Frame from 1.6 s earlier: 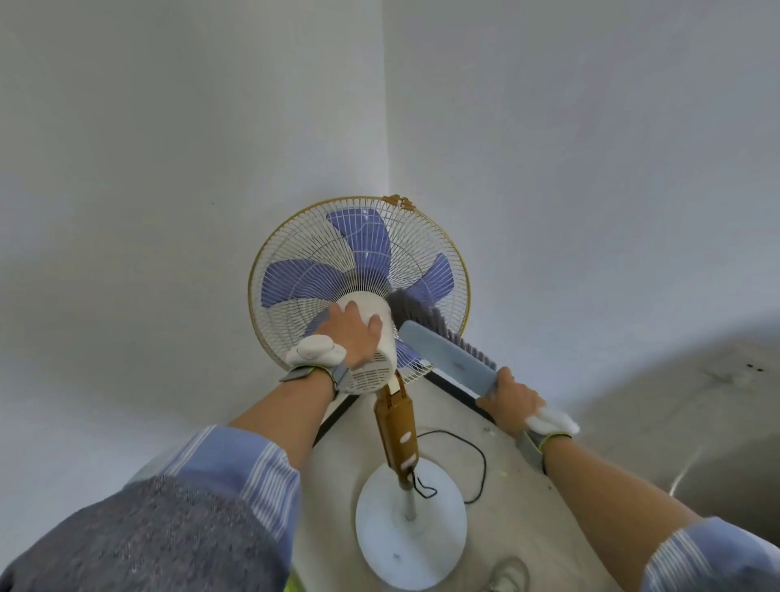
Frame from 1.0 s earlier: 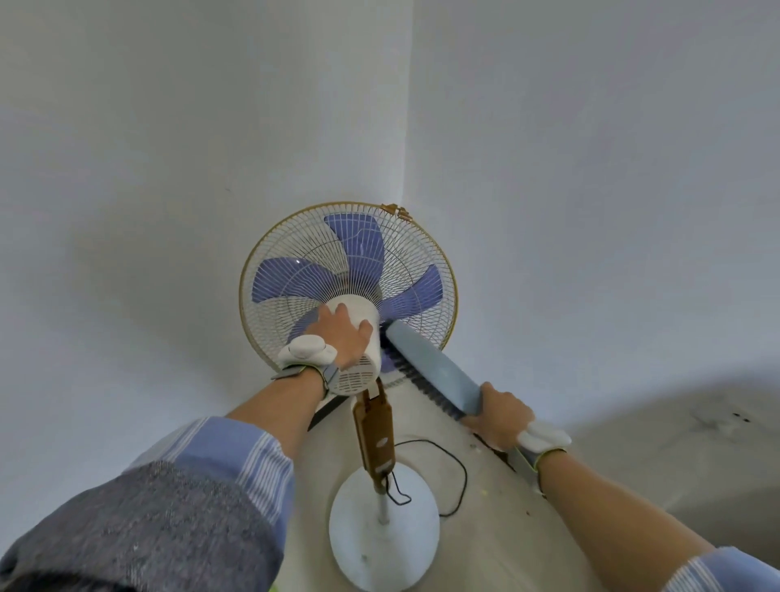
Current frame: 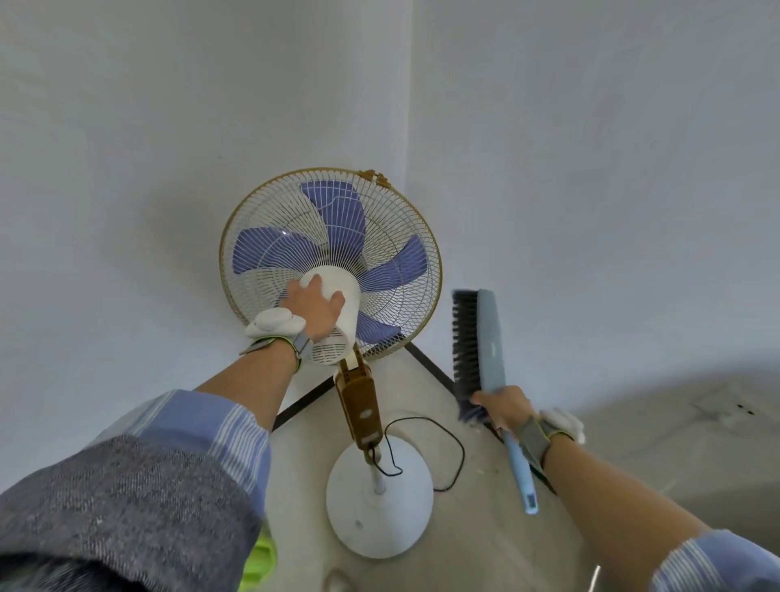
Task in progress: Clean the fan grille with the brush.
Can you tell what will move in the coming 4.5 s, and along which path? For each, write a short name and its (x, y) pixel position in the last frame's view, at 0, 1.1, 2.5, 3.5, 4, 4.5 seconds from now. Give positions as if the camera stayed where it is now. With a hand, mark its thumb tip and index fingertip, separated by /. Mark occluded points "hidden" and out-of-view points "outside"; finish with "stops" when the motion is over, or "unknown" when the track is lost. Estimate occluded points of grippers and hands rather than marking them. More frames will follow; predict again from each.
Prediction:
blue hand brush with gray bristles: (487, 372) (421, 379) (423, 401) (375, 434) (379, 332) (403, 327)
pedestal fan with blue blades: (339, 310) (341, 309) (338, 313) (322, 313) (309, 309) (322, 302)
left hand: (338, 291)/(315, 280) (333, 291)/(315, 277) (331, 295)/(310, 282) (312, 306)/(313, 292) (271, 228)/(262, 213) (276, 213)/(263, 202)
right hand: (472, 402)/(480, 417) (433, 414)/(462, 414) (421, 384)/(427, 418) (379, 432)/(392, 468) (320, 350)/(356, 367) (335, 331)/(380, 358)

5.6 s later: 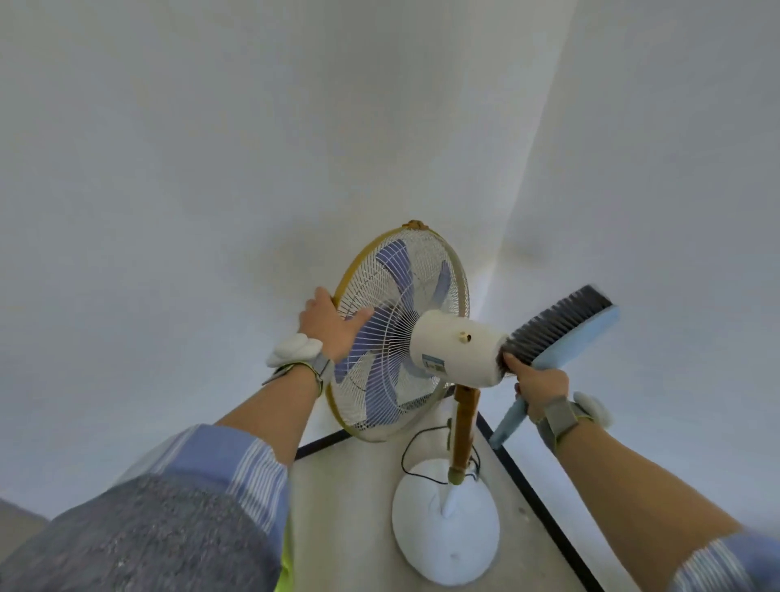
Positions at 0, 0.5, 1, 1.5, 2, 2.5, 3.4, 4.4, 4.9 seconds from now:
blue hand brush with gray bristles: (555, 345) (542, 287) (372, 274) (395, 288) (426, 293) (378, 286) (372, 303) (439, 290) (423, 317)
pedestal fan with blue blades: (439, 348) (450, 354) (395, 364) (401, 349) (385, 348) (433, 343) (440, 348) (413, 368) (457, 356)
left hand: (373, 308)/(334, 307) (371, 309)/(336, 311) (318, 340)/(331, 327) (328, 337)/(342, 318) (317, 341)/(335, 327) (315, 310)/(336, 330) (285, 310)/(328, 343) (342, 335)/(335, 350) (336, 334)/(331, 349)
right hand: (505, 357)/(519, 380) (515, 322)/(549, 314) (367, 293)/(379, 309) (406, 335)/(436, 316) (413, 304)/(433, 330) (360, 332)/(372, 335) (361, 345)/(379, 338) (427, 345)/(459, 345) (406, 348)/(410, 361)

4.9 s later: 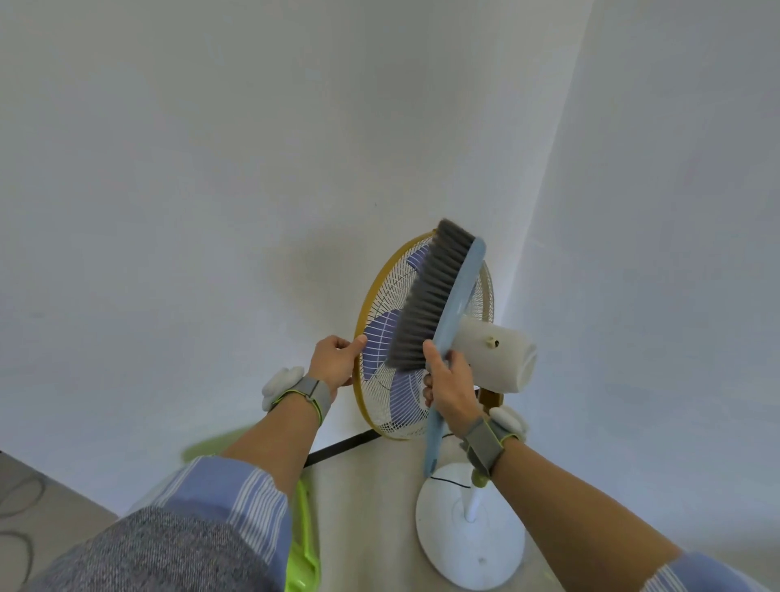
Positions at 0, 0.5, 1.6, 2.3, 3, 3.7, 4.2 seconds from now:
blue hand brush with gray bristles: (442, 317) (453, 339) (439, 486) (437, 417) (405, 418) (457, 417) (407, 489)
pedestal fan with blue blades: (475, 354) (487, 361) (452, 362) (421, 354) (398, 346) (417, 358) (440, 357)
left hand: (361, 333)/(356, 347) (361, 328)/(354, 345) (358, 355)/(361, 369) (344, 339)/(362, 381) (353, 337)/(359, 377) (367, 345)/(366, 366) (367, 364)/(356, 373)
right hand: (426, 346)/(430, 359) (431, 369)/(447, 376) (429, 489)/(431, 528) (405, 429)/(396, 450) (370, 428)/(383, 450) (428, 432)/(448, 465) (399, 497)/(403, 542)

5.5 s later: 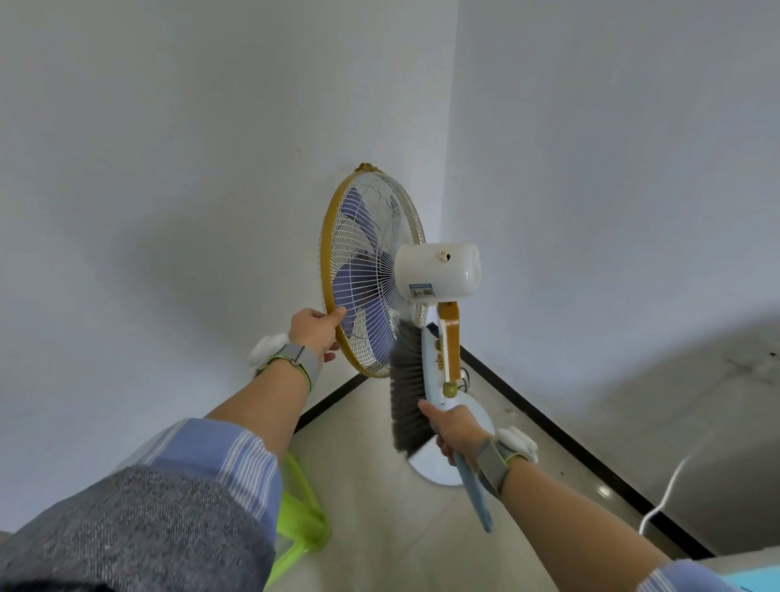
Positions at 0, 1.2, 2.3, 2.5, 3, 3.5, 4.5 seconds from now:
blue hand brush with gray bristles: (424, 397) (398, 383) (378, 417) (390, 384) (400, 384) (412, 369) (421, 364)
right hand: (421, 399)/(438, 427) (380, 401)/(372, 425) (384, 414)/(376, 437) (402, 380)/(388, 402) (401, 384)/(397, 408) (410, 369)/(410, 394) (426, 362)/(423, 385)

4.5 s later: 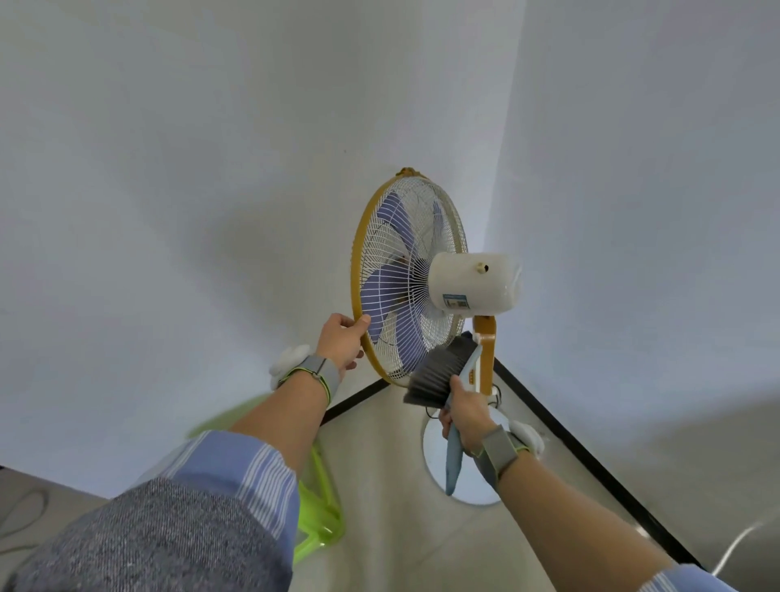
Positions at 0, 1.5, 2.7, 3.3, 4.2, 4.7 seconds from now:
blue hand brush with gray bristles: (448, 381) (378, 322) (555, 211) (449, 198) (474, 175) (479, 210)
pedestal fan with blue blades: (450, 287) (427, 287) (442, 278) (452, 277) (427, 271) (438, 272)
left hand: (365, 312)/(358, 324) (322, 267)/(346, 295) (412, 231)/(370, 208) (397, 224)/(354, 207) (361, 209)/(336, 187) (367, 224)/(336, 210)
right hand: (454, 379)/(448, 405) (374, 358)/(409, 343) (532, 231)/(539, 257) (474, 232)/(491, 226) (492, 218)/(507, 197) (518, 243)/(518, 218)

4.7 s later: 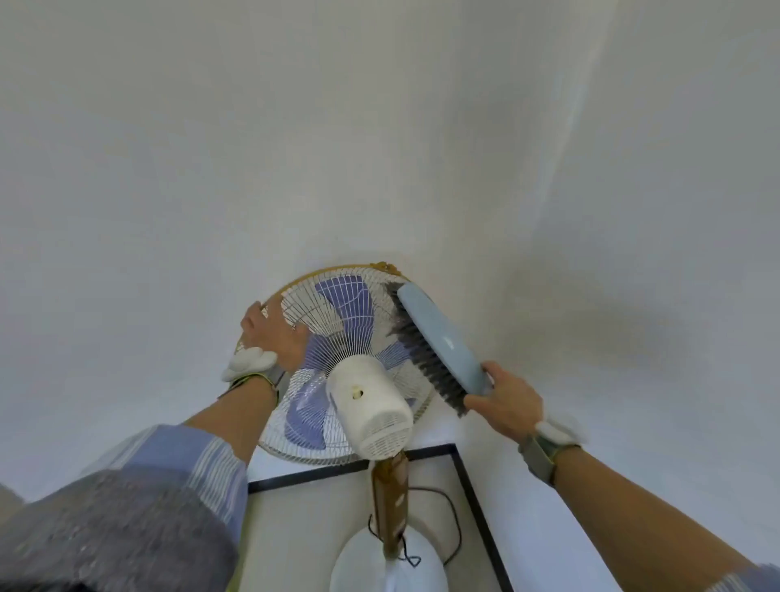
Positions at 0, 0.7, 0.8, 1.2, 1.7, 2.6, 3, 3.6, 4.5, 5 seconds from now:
blue hand brush with gray bristles: (436, 345) (460, 365) (454, 389) (462, 391) (467, 381) (484, 444) (465, 476) (477, 486) (359, 449) outside
pedestal fan with blue blades: (366, 400) (384, 402) (383, 402) (381, 403) (379, 405) (376, 406) (379, 404) (378, 409) (376, 395) (357, 409)
left hand: (301, 325)/(277, 300) (385, 385)/(357, 370) (382, 385)/(353, 371) (378, 389)/(352, 375) (373, 393)/(349, 377) (368, 398)/(347, 381) (368, 394)/(348, 378) (368, 397)/(347, 381) (278, 423)/(284, 436) (202, 438)/(206, 442)
right hand: (465, 400)/(480, 368) (484, 419)/(498, 395) (487, 444)/(494, 416) (481, 438)/(495, 419) (473, 432)/(488, 423) (473, 450)/(498, 478) (459, 471)/(482, 497) (475, 498)/(495, 522) (388, 524)/(410, 486) outside

